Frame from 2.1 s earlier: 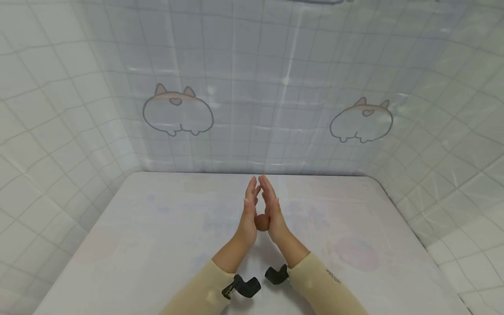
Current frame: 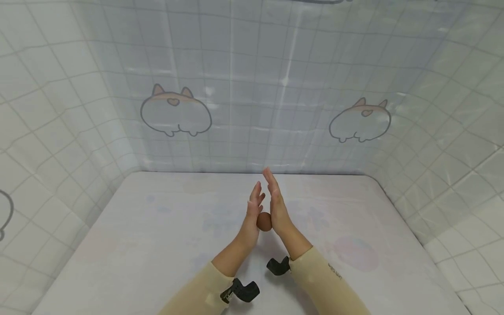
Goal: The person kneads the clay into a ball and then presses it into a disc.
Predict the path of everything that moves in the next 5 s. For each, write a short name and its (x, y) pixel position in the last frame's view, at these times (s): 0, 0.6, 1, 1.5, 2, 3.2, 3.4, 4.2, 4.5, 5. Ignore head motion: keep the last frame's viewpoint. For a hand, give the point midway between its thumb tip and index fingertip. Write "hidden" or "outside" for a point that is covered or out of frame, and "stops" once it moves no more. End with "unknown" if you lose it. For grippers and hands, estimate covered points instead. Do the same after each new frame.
brown clay ball: (265, 221) (258, 222) (262, 220) (260, 217) (255, 218) (255, 219) (253, 219) (260, 217) (255, 216) (252, 218)
left hand: (247, 190) (240, 187) (251, 194) (239, 185) (241, 183) (239, 187) (237, 185) (247, 194) (239, 189) (238, 186)
right hand: (264, 179) (255, 191) (268, 179) (260, 182) (254, 188) (251, 188) (249, 190) (261, 178) (253, 182) (250, 189)

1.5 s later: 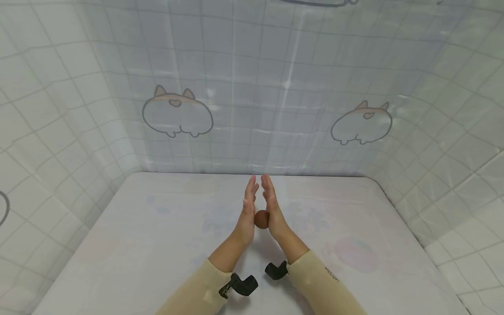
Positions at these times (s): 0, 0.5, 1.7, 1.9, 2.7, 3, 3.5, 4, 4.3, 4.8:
left hand: (242, 187) (244, 185) (242, 189) (239, 187) (250, 196) (242, 191) (241, 188) (251, 199) (249, 199) (243, 193)
right hand: (263, 184) (257, 191) (253, 190) (251, 193) (263, 180) (256, 184) (253, 191) (267, 184) (263, 186) (254, 194)

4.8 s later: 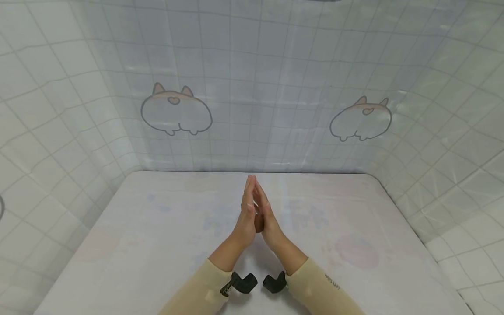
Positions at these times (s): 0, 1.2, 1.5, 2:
right hand: (255, 191) (257, 188) (256, 190) (264, 177)

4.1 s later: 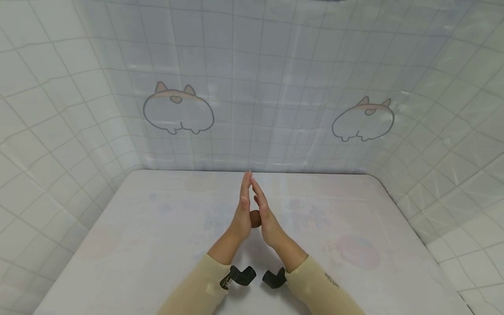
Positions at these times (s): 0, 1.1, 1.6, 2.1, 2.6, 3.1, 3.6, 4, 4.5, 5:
left hand: (239, 185) (244, 188) (237, 183) (249, 193) unknown
right hand: (252, 191) (256, 181) (247, 193) (264, 183) (263, 181) (253, 189) (258, 187) (257, 185) (247, 195) (264, 181)

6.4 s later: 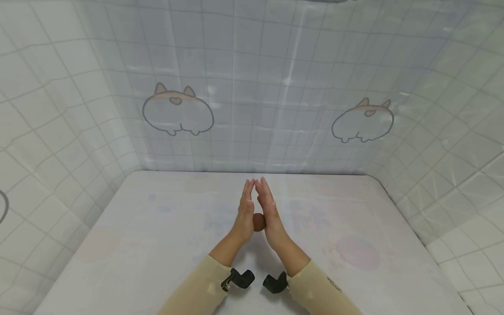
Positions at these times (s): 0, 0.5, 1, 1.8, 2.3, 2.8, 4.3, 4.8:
left hand: (245, 190) (250, 194) (237, 186) (249, 195) (240, 188) (245, 190) (242, 191) (253, 198)
right hand: (260, 189) (262, 183) (251, 195) (261, 185) (252, 192) (257, 193) (259, 192) (268, 184)

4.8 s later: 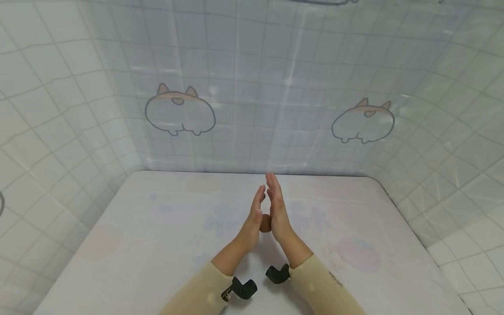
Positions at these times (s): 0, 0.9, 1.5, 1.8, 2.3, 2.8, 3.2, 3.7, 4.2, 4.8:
left hand: (254, 198) (242, 186) (251, 194) (251, 194) (244, 186) (247, 191) (250, 194) (240, 186) (242, 187) (250, 193)
right hand: (268, 184) (256, 193) (265, 183) (266, 182) (256, 193) (265, 189) (268, 183) (259, 189) (262, 186) (265, 182)

